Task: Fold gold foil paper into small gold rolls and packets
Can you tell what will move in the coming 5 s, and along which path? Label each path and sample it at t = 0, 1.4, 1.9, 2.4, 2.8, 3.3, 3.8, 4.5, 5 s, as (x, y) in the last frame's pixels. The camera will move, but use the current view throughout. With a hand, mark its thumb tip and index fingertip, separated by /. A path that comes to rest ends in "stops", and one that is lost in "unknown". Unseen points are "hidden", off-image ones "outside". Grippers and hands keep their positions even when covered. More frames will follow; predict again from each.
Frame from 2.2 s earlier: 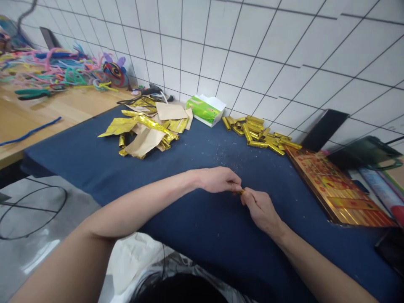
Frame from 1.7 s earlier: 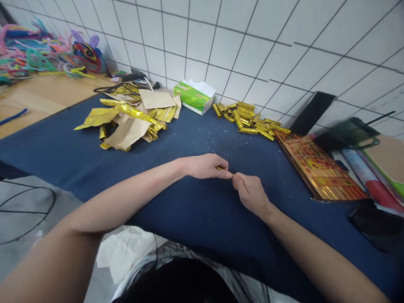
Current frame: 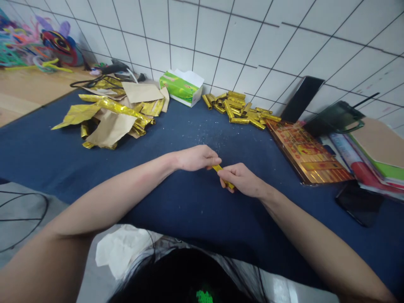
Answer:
folded gold foil paper strip: (222, 175) (223, 167) (219, 152) (219, 155) (216, 159) (220, 153) (217, 141) stops
left hand: (223, 161)/(207, 169) (221, 161)/(213, 171) (213, 143)/(208, 153) (215, 146)/(209, 156) (218, 161)/(218, 162) (221, 152)/(218, 155) (215, 138)/(215, 142) (214, 142)/(212, 149) (216, 139)/(208, 147)
right hand: (216, 172)/(224, 187) (221, 166)/(226, 179) (226, 163)/(231, 179) (226, 163)/(232, 177) (221, 166)/(225, 174) (223, 155)/(223, 162) (217, 143)/(217, 148) (220, 141)/(220, 153) (222, 139)/(222, 151)

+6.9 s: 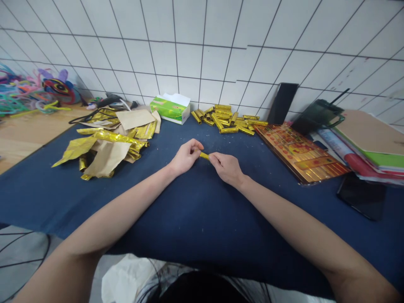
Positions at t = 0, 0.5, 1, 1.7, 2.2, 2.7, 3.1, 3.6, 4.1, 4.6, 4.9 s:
left hand: (200, 152)/(203, 150) (206, 154)/(204, 157) (204, 150)/(200, 156) (201, 141)/(194, 161) (206, 157)/(203, 164) (203, 150)/(198, 160) (203, 147)/(194, 161) (207, 157)/(204, 162) (204, 151)/(199, 159) (200, 141)/(194, 160) (204, 152)/(198, 159)
right hand: (209, 158)/(207, 160) (209, 158)/(209, 164) (209, 157)/(212, 167) (206, 161)/(215, 166) (208, 161)/(214, 169) (208, 160)/(214, 171) (207, 163)/(214, 166) (207, 161)/(213, 171) (206, 160)/(216, 170) (206, 161)/(214, 167) (208, 158)/(211, 166)

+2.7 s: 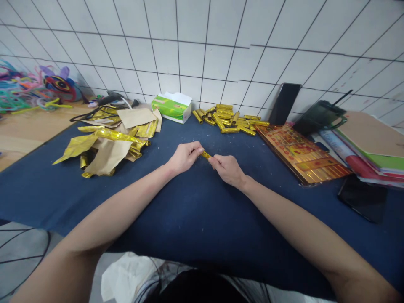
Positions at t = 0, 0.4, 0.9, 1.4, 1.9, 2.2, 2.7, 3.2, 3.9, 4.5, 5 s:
folded gold foil paper strip: (206, 156) (204, 157) (207, 159) (206, 156) (203, 155) (204, 158) (207, 158) (207, 156) (205, 154) (204, 152) (210, 165)
left hand: (204, 150)/(199, 159) (204, 146)/(195, 161) (208, 156)/(204, 161) (205, 150)/(199, 159) (201, 141)/(195, 159) (205, 152)/(199, 159) (206, 156)/(206, 160) (204, 154)/(204, 157) (204, 147)/(198, 151) (199, 143)/(198, 148) (206, 157)/(210, 159)

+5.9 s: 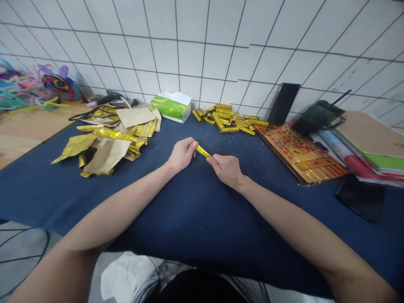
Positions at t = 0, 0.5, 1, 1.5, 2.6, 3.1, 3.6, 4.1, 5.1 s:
left hand: (196, 143)/(194, 153) (195, 142)/(192, 153) (203, 146)/(194, 151) (200, 148)/(198, 148) (202, 150)/(198, 154) (199, 151)/(199, 154) (200, 149)/(199, 152) (203, 154)/(204, 155) (204, 161)/(213, 158)
right hand: (208, 157)/(215, 169) (209, 157)/(210, 161) (217, 148)/(215, 160) (216, 147)/(217, 159) (215, 152)/(219, 148) (211, 155)/(214, 153) (212, 155)/(216, 148) (212, 155)/(216, 151) (215, 150)/(217, 151)

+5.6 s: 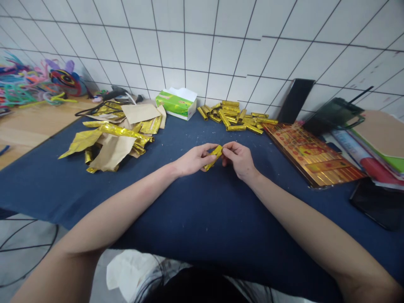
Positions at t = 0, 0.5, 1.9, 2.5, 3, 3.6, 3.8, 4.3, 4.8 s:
folded gold foil paper strip: (213, 157) (214, 168) (212, 148) (210, 150) (211, 154) (212, 151) (215, 150) stops
left hand: (216, 159)/(221, 150) (217, 165)/(219, 156) (206, 153)/(210, 143) (207, 148)/(214, 143) (208, 156)/(217, 146) (208, 156)/(218, 145) (208, 158)/(219, 145) (210, 160)/(222, 146) (214, 160)/(223, 145)

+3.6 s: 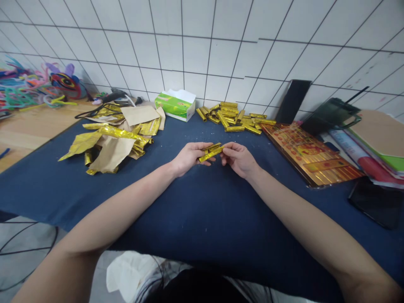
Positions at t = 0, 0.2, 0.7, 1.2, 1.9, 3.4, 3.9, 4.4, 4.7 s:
right hand: (223, 150)/(224, 150) (226, 148)/(226, 147) (224, 146)/(226, 149) (223, 147)/(226, 149) (224, 147)/(221, 147) (218, 151)/(218, 154) (217, 152)/(214, 154) (216, 155)/(218, 158) (216, 155)/(218, 159)

